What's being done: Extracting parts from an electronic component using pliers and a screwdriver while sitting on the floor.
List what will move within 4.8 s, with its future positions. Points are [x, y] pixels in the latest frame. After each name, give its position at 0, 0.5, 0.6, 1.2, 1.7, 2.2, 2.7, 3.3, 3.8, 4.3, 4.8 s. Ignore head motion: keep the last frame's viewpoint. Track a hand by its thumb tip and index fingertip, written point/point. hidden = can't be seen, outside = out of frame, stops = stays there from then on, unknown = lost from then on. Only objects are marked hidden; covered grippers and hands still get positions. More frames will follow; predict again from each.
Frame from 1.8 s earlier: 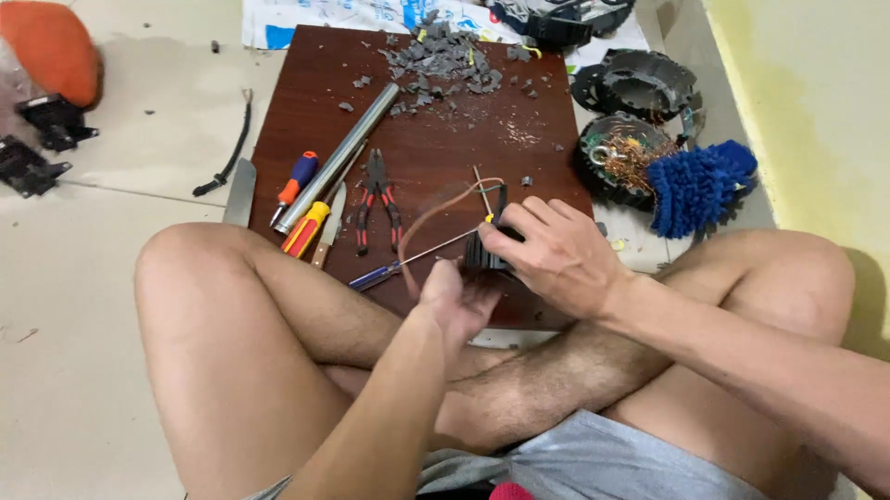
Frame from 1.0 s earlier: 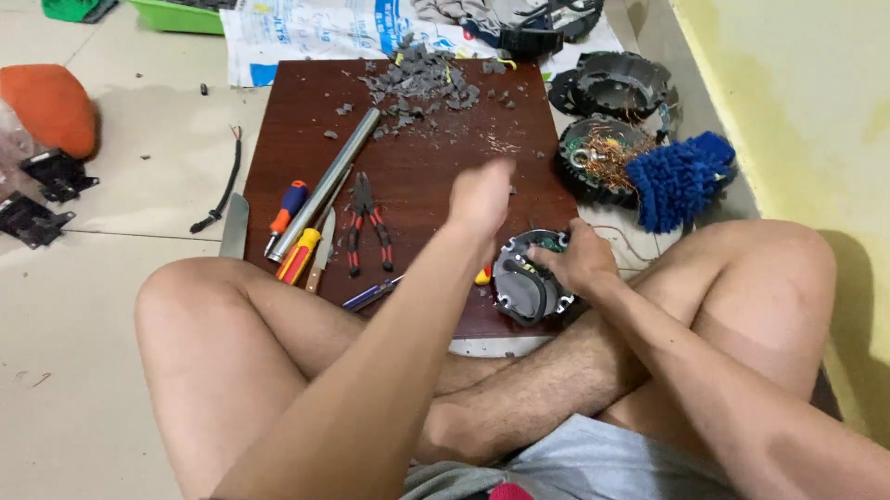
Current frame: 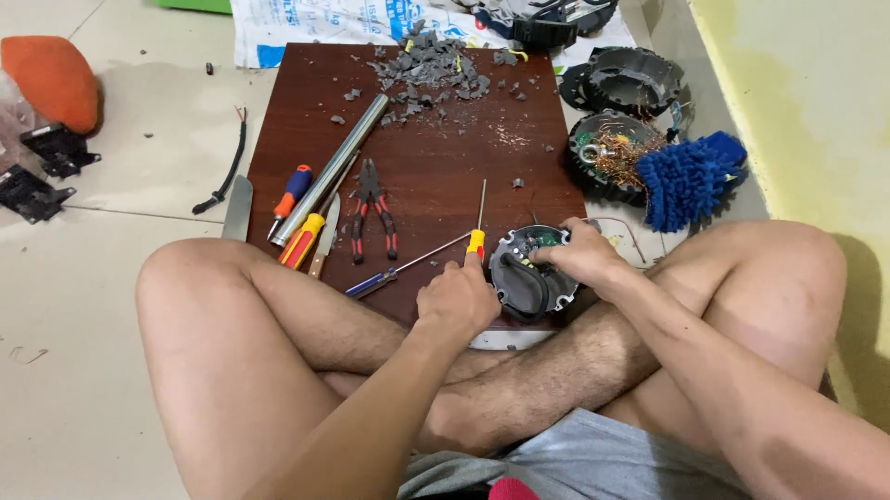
round motor housing with green circuit board: [534, 271] [528, 271] [527, 272] [522, 275] [516, 282] [515, 280] [541, 283] [539, 279] [546, 276] [538, 281] [539, 278]
yellow and red screwdriver: [477, 237] [450, 251] [445, 256] [437, 261] [440, 262] [454, 268] hidden [385, 263] [390, 245] [361, 219] [341, 244]
left hand: [482, 289]/[472, 270] [462, 312]/[450, 288] [464, 321]/[459, 294] [464, 327]/[461, 299] [463, 323]/[460, 298] [453, 282]/[429, 276] [446, 298]/[438, 293] [463, 251]/[452, 253] [455, 266]/[442, 279] [451, 255]/[443, 264] [451, 274]/[444, 286]
right hand: [532, 260]/[556, 232] [543, 250]/[549, 238] [535, 252]/[545, 239] [526, 253]/[532, 245] [517, 260]/[533, 251] [501, 263]/[536, 247] [519, 262]/[535, 236] [519, 268]/[530, 241] [533, 262]/[542, 239] [522, 270]/[532, 248] [522, 269]/[537, 246]

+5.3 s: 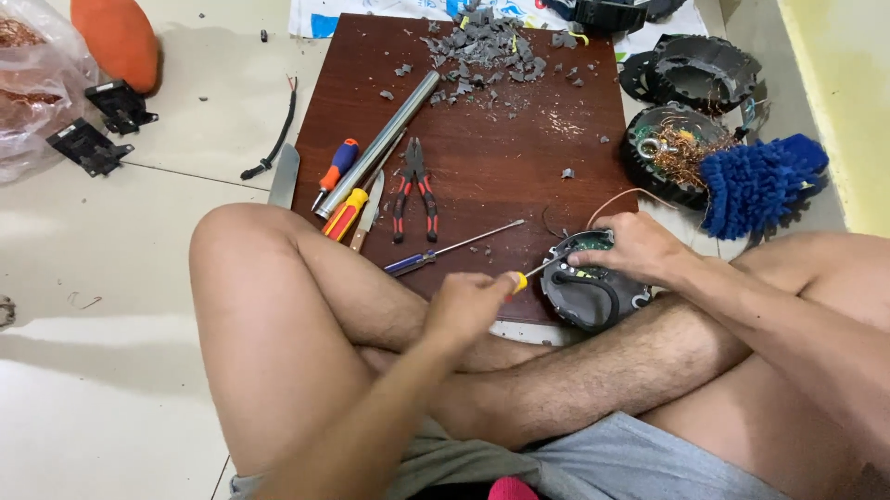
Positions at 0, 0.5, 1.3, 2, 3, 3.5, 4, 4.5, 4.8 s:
round motor housing with green circuit board: [591, 281] [586, 277] [581, 278] [573, 277] [575, 252] [559, 260] stops
yellow and red screwdriver: [517, 281] [518, 276] [506, 257] [498, 244] [459, 242] stops
left hand: [517, 281]/[506, 298] [524, 289]/[499, 292] [507, 266]/[499, 259] [506, 246]/[498, 243] [458, 252]/[452, 248] stops
right hand: [573, 265]/[592, 246] [568, 258]/[587, 244] [561, 263]/[579, 248] [565, 251]/[572, 237] [581, 227]/[606, 230] [560, 237]/[578, 242] [563, 227]/[576, 239] [574, 253]/[574, 221] [586, 254]/[570, 228]

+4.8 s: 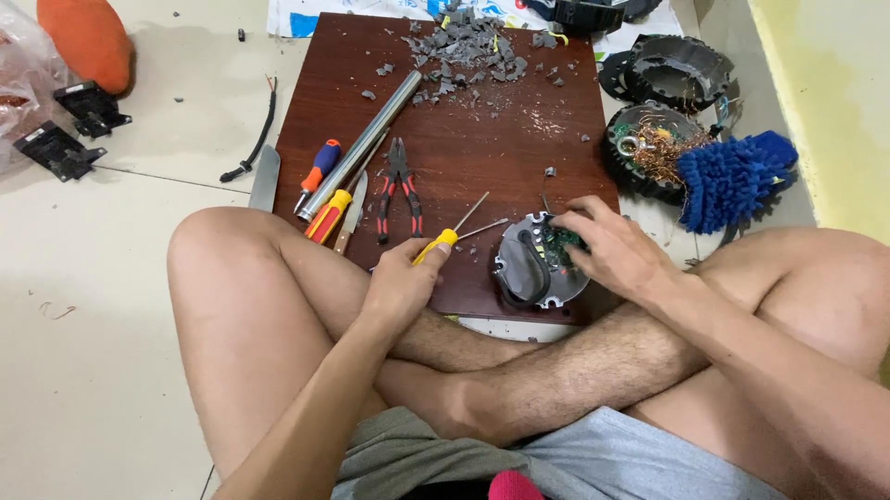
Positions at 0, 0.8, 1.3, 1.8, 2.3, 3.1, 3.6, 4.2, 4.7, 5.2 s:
round motor housing with green circuit board: [541, 260] [538, 260] [541, 225] [549, 227] [549, 226] [549, 249] [551, 255] [559, 257] [537, 233] [569, 255]
yellow and red screwdriver: [445, 239] [450, 244] [448, 247] [427, 221] [399, 198] [425, 202] stops
blue-handled screwdriver: [466, 235] [466, 235] [466, 235] [466, 235] [449, 240] [507, 304] [537, 289] hidden hidden [578, 307]
left hand: [448, 252]/[439, 249] [454, 256]/[442, 251] [450, 261]/[440, 254] [427, 239]/[421, 230] [419, 251]/[419, 247] [485, 317]/[499, 308] [500, 287]/[506, 300] [522, 299]/[515, 306] [597, 262]/[587, 269] [540, 353]/[542, 319]
right hand: [574, 250]/[557, 225] [558, 246]/[552, 227] [576, 218]/[587, 193] [580, 218]/[594, 216] [580, 213]/[596, 207] [551, 199]/[567, 202] [550, 205]/[554, 217] [559, 208]/[559, 219] [556, 204]/[551, 215] [573, 202]/[574, 217]

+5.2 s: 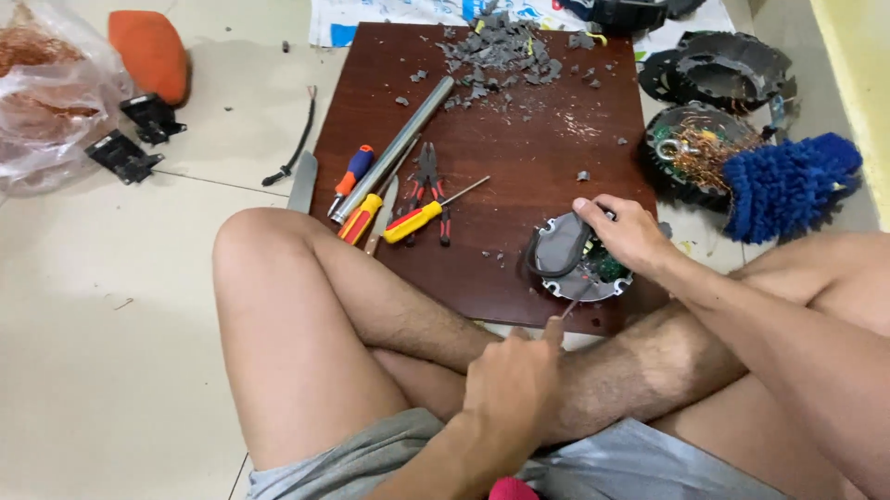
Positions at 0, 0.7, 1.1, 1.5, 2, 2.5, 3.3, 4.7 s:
round motor housing with green circuit board: [580, 258] [572, 254] [574, 255] [580, 255] [591, 239] [595, 233] [577, 235] [588, 237]
blue-handled screwdriver: [563, 315] [526, 324] [541, 310] [563, 318] [585, 326] [579, 302] [549, 281] [558, 292]
left hand: [547, 360]/[549, 325] [501, 336]/[523, 328] [512, 317]/[531, 321] [588, 356]/[572, 345] [591, 356]/[608, 341] [574, 328]/[584, 316] [522, 306]/[544, 299] [538, 306]/[558, 302]
right hand: [581, 204]/[585, 219] [581, 203]/[585, 215] [572, 204]/[576, 216] [584, 204]/[590, 215] [597, 189]/[615, 196] [605, 182]/[619, 196] [596, 182]/[603, 194] [590, 181]/[600, 197]

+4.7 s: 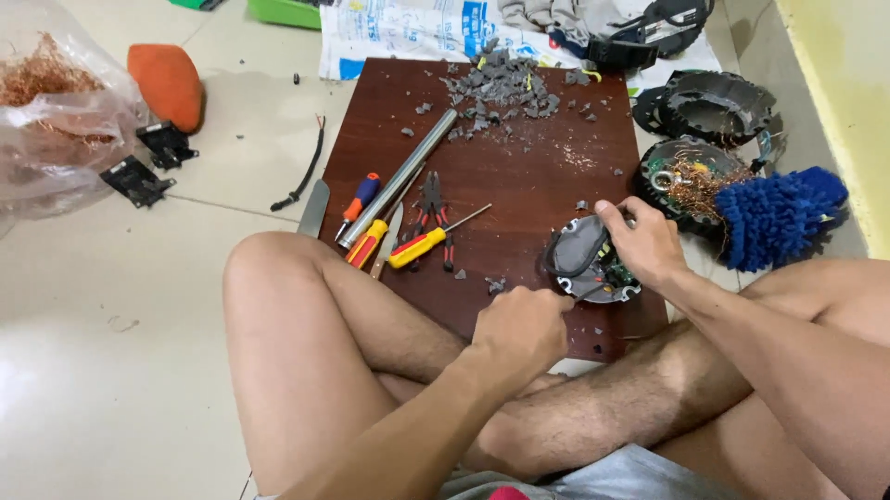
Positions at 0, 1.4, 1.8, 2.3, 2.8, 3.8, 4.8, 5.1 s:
blue-handled screwdriver: [577, 299] [566, 311] [552, 310] [555, 319] [557, 327] hidden hidden [577, 307]
left hand: [548, 321]/[566, 318] [545, 334]/[538, 336] [550, 367]/[516, 351] [560, 341]/[566, 343] [553, 351]/[556, 335] [553, 302]/[535, 303] [567, 314]/[554, 314] [569, 344]/[563, 339]
right hand: [597, 207]/[606, 222] [602, 226]/[607, 236] [604, 223]/[613, 233] [595, 225]/[596, 234] [607, 214]/[613, 222] [587, 221]/[585, 221] [588, 218]/[589, 224] [597, 205]/[602, 212]

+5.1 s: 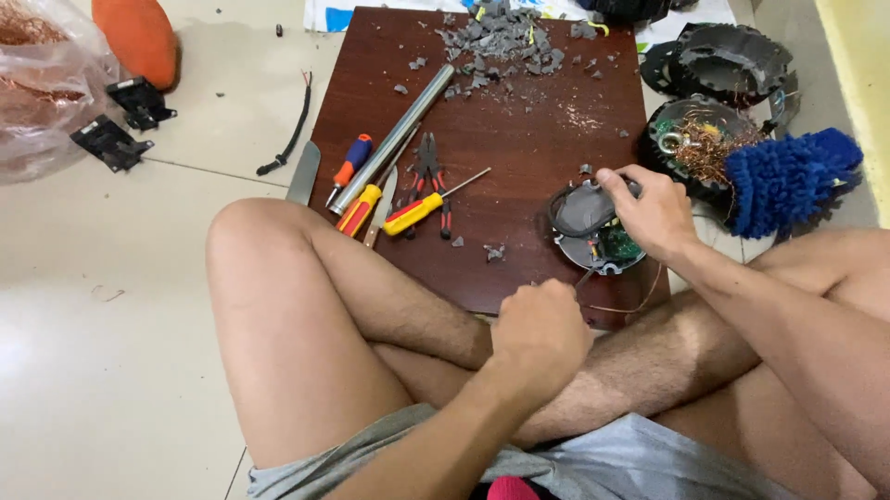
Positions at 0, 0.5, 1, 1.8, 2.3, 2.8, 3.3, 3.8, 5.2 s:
round motor housing with green circuit board: [597, 229] [601, 226] [606, 223] [621, 231] [599, 229] [598, 228] [596, 222] [584, 227] [566, 239]
blue-handled screwdriver: [580, 283] [580, 300] [569, 293] [580, 303] [559, 304] [555, 298] [552, 288] [550, 285] [542, 288]
left hand: [571, 323]/[564, 317] [578, 334]/[580, 322] [555, 339]/[556, 316] [566, 313]/[569, 305] [548, 315]/[552, 306] [540, 312]/[553, 312] [545, 304]/[547, 302] [532, 292]/[538, 286] [528, 295]/[530, 298]
right hand: [601, 175]/[605, 183] [612, 174]/[624, 187] [624, 172]/[644, 180] [640, 178]/[679, 167] [598, 259]/[610, 236] [602, 271]/[603, 259] [595, 268]/[603, 249] [588, 272]/[589, 255] [591, 192]/[603, 210]

